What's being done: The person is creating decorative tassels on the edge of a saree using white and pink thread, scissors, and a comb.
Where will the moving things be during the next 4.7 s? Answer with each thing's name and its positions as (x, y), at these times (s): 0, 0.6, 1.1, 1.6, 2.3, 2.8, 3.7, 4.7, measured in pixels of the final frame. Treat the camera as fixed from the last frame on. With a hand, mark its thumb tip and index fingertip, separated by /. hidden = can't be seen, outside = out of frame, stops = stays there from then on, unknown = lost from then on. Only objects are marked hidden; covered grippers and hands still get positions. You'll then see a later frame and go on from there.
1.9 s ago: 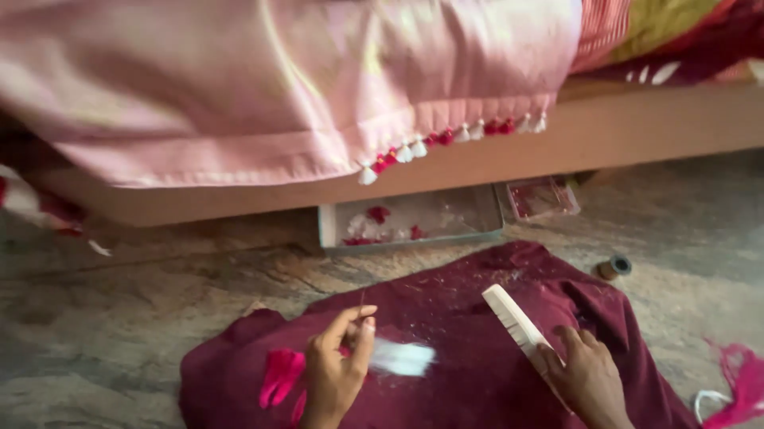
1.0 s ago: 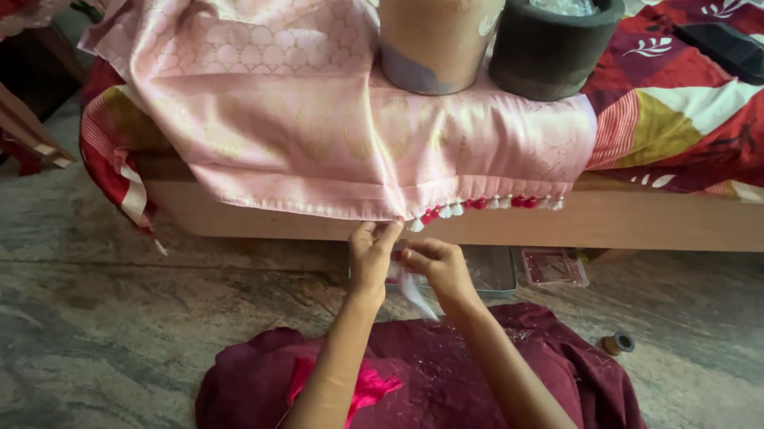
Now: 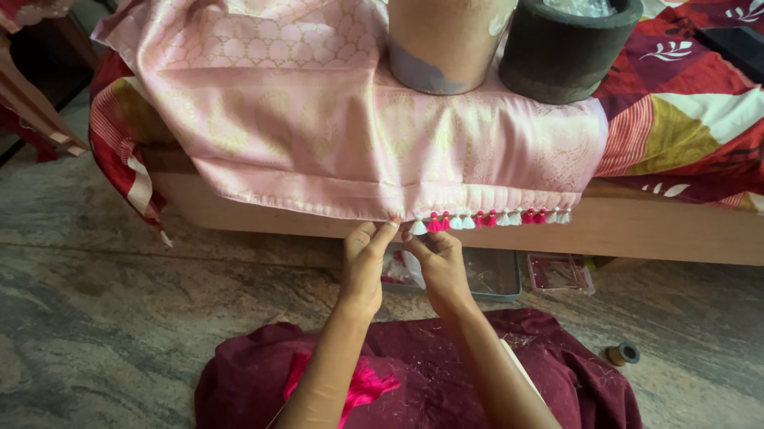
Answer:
white thread bundle: (412, 267) (403, 277) (416, 269) (403, 286) (404, 250) (415, 276) (407, 273) (414, 219)
left hand: (393, 221)/(401, 225) (397, 221)/(404, 231) (405, 224)/(414, 226) (398, 204)/(417, 215) (392, 220)/(387, 222) (405, 223)/(418, 209) (405, 218)/(421, 211) (396, 233)/(421, 226)
right hand: (406, 237)/(401, 231) (417, 234)/(416, 224) (417, 224)/(420, 209) (427, 205)/(418, 215) (424, 211)/(417, 218) (415, 206)/(407, 201) (417, 187)/(413, 191) (472, 54)/(467, 51)

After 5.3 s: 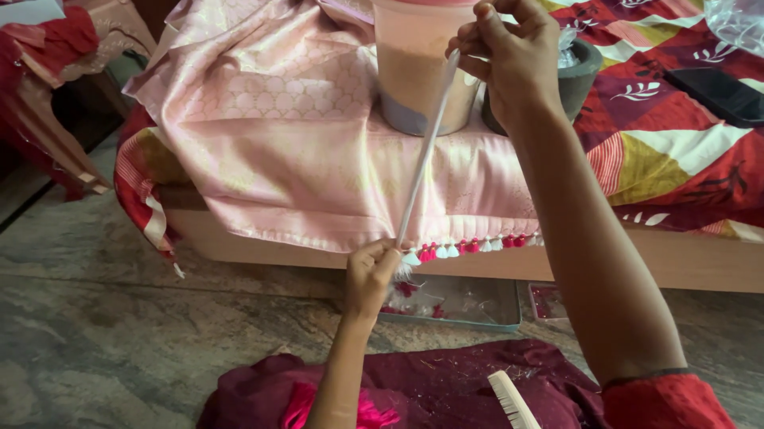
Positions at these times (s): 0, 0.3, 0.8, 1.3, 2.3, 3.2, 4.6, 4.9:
cream plastic comb: (514, 404) (514, 404) (514, 404) (514, 404) (514, 404) (491, 318) (454, 278) (471, 282)
white thread bundle: (424, 167) (422, 168) (428, 177) (397, 315) (393, 299) (393, 278) stops
left hand: (396, 253)/(412, 248) (399, 256)/(395, 233) (386, 255)/(378, 261) (388, 252)/(372, 261) (388, 260)/(394, 262) (387, 246)/(399, 255) (387, 243)/(397, 246) (392, 246)/(399, 256)
right hand: (486, 5)/(483, 10) (484, 7)/(478, 13) (519, 42)/(514, 38) (395, 412)/(402, 414) (394, 270)/(386, 277) (496, 331)/(488, 318) (456, 281)/(447, 274) (448, 263)/(437, 262)

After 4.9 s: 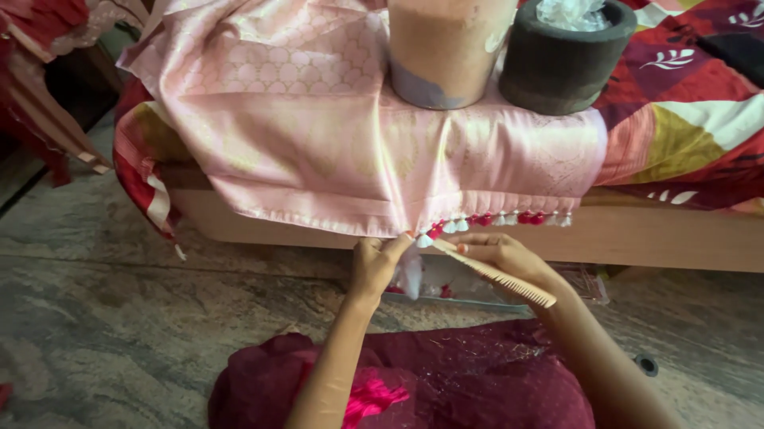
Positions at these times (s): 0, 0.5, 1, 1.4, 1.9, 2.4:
cream plastic comb: (494, 274) (499, 275) (494, 322) (462, 380) stops
white thread bundle: (412, 272) (418, 283) (421, 269) (412, 277) (406, 262) (410, 293)
left hand: (406, 235)/(413, 245) (413, 234)/(425, 241) (414, 239)/(423, 253) (415, 255)/(421, 252) (398, 250)/(402, 236) (406, 242)/(414, 241)
right hand: (465, 252)/(453, 250) (467, 264)/(451, 258) (477, 305)/(471, 304) (451, 304)/(443, 291) (407, 252)/(396, 254) (409, 257)/(395, 257)

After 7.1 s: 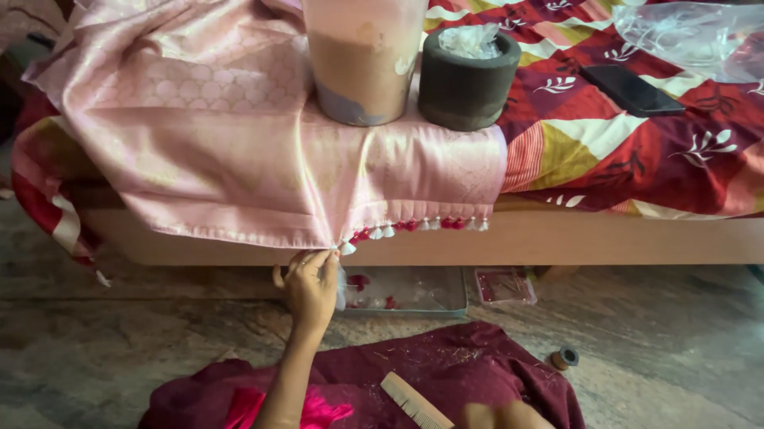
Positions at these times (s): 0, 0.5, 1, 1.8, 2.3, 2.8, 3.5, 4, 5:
white thread bundle: (340, 286) (343, 291) (346, 286) (343, 298) (353, 291) (358, 293) (354, 280) (345, 276) (336, 286)
left hand: (337, 256)/(338, 253) (338, 255)/(338, 252) (341, 256)/(341, 252) (338, 258)/(348, 266) (353, 257)/(363, 262) (353, 257)/(363, 265) (359, 264)/(359, 261) (347, 267)/(346, 261) (341, 270)/(339, 265)

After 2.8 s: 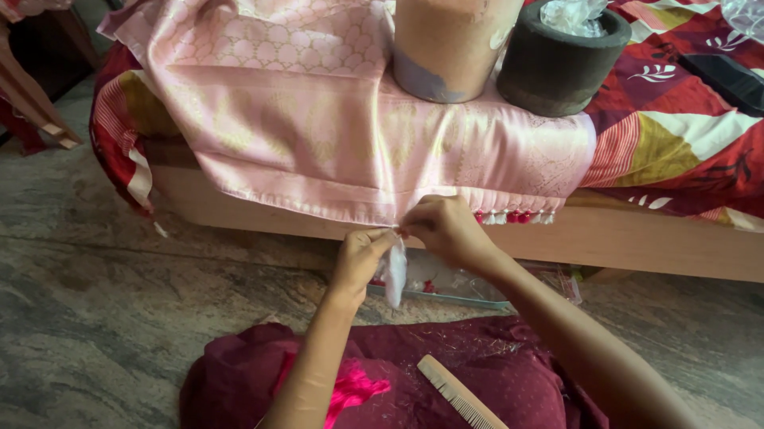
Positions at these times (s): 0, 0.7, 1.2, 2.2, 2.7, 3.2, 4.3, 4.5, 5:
white thread bundle: (395, 272) (391, 258) (383, 253) (376, 262) (379, 254) (381, 260) (378, 263) (382, 260) (385, 261)
left hand: (393, 234)/(403, 243) (398, 242)/(398, 239) (387, 244)/(386, 238) (382, 246)/(380, 241) (381, 245)/(388, 241) (380, 244)/(388, 244) (386, 250)/(389, 245) (389, 251)/(394, 249) (391, 247)/(387, 244)
right hand: (409, 229)/(404, 226) (367, 212)/(370, 223) (388, 230)/(377, 220) (368, 229)/(371, 227) (399, 243)/(389, 234) (392, 245)/(384, 240) (393, 235)/(385, 233) (407, 249)/(396, 240) (406, 243)/(396, 243)

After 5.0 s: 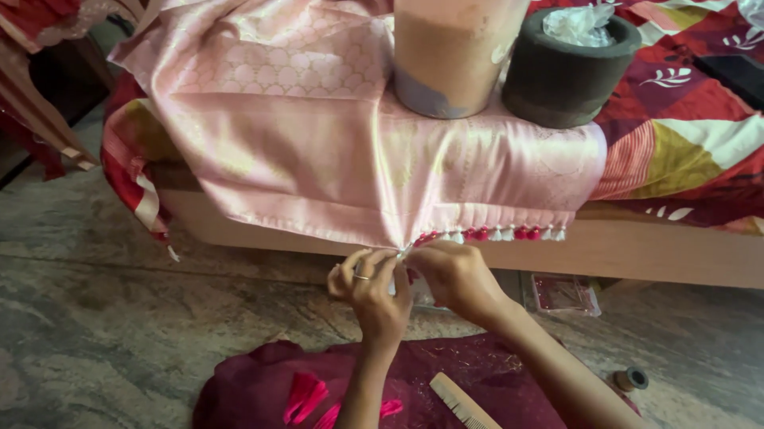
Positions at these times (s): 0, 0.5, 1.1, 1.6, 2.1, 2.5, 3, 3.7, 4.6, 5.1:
white thread bundle: (398, 276) (405, 287) (405, 272) (411, 289) (411, 284) (413, 294) (408, 287) (407, 279) (406, 271) (412, 268)
left hand: (403, 262)/(399, 258) (397, 258)/(401, 261) (408, 259)/(400, 257) (397, 249)/(397, 242) (408, 252)/(406, 246) (405, 250)/(403, 246) (392, 242)/(391, 241) (411, 247)/(409, 240) (402, 227)/(399, 227) (392, 218)/(389, 222)
right hand: (418, 257)/(408, 258) (418, 253)/(416, 252) (417, 247)/(412, 248) (423, 251)/(419, 249) (420, 254)/(422, 242) (410, 260)/(414, 240) (422, 256)/(422, 253) (425, 245)/(423, 239) (415, 237)/(414, 230) (429, 224)/(432, 224)

